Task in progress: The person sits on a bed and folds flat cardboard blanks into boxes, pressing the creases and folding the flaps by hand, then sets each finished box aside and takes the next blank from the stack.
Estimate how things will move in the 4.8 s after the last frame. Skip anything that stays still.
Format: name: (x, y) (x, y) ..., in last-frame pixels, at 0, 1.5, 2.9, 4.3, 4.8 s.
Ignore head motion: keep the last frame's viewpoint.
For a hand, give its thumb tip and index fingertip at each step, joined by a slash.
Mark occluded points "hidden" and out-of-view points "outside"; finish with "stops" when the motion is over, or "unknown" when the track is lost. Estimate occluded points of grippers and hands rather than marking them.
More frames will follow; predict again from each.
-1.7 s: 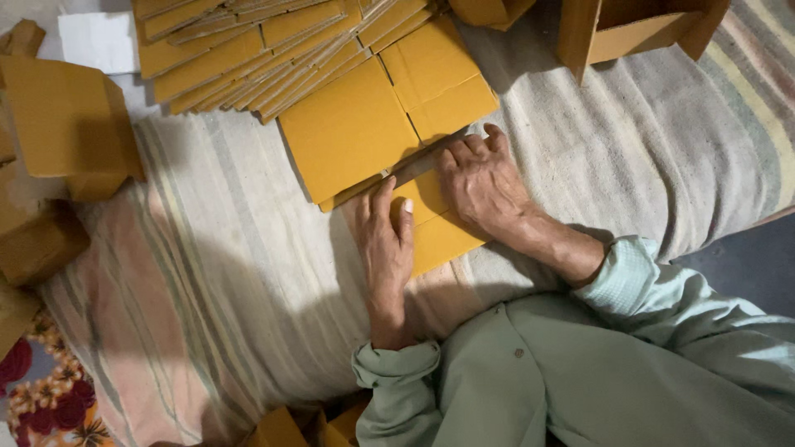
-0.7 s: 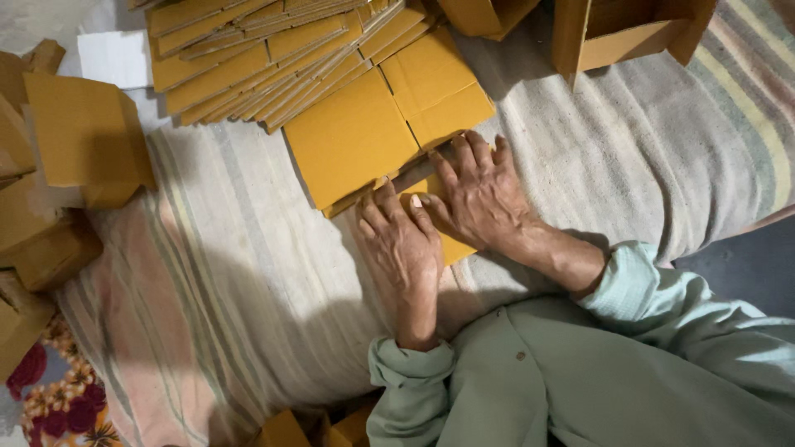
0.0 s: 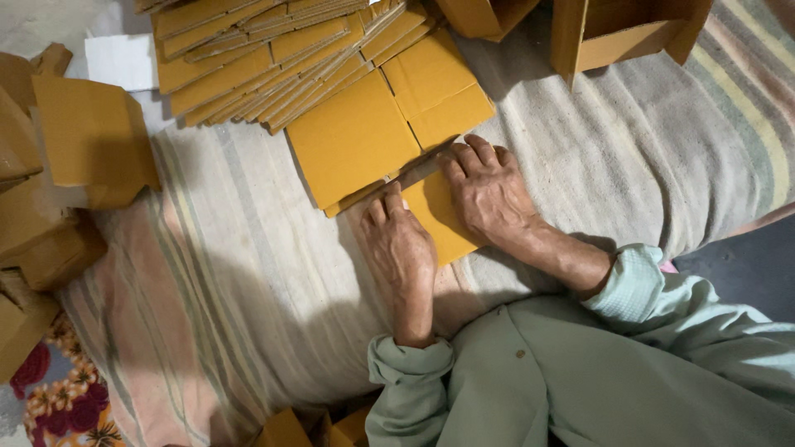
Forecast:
left hand: (406, 200)/(394, 181) (421, 198)/(393, 188) stops
right hand: (449, 190)/(444, 151) (446, 195)/(444, 154) (440, 197)/(443, 156) (433, 200)/(440, 155) (431, 199)/(437, 169)

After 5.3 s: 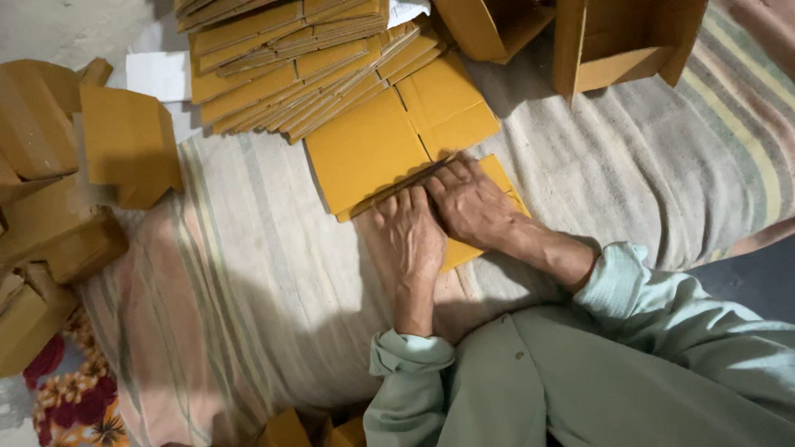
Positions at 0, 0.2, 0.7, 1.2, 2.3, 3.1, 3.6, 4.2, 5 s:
left hand: (422, 204)/(420, 195) (422, 196)/(415, 198) (418, 190)/(410, 200) (421, 195)/(410, 208) (422, 197)/(407, 208) (407, 215)/(384, 191) (402, 233)/(380, 206) (457, 272)/(409, 227) (458, 272)/(432, 221)
right hand: (437, 203)/(438, 177) (429, 204)/(438, 186) (429, 201)/(445, 191) (427, 198)/(447, 187) (441, 197)/(450, 176) (470, 180)/(474, 142) (475, 188)/(482, 145) (473, 268)/(479, 197) (463, 270)/(448, 212)

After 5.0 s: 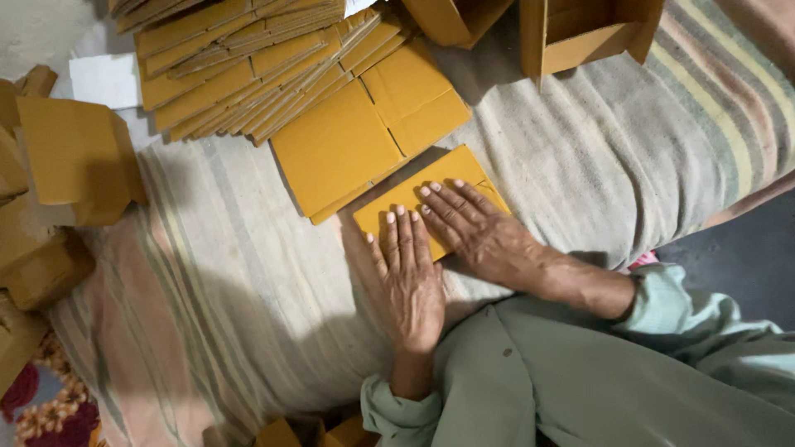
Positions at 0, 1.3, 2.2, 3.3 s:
left hand: (441, 261)/(410, 213) (369, 232)/(328, 211) (371, 214)/(336, 195) (373, 220)/(330, 196)
right hand: (445, 260)/(425, 203) (457, 180)/(462, 130) (447, 162)/(450, 113) (440, 176)/(444, 127)

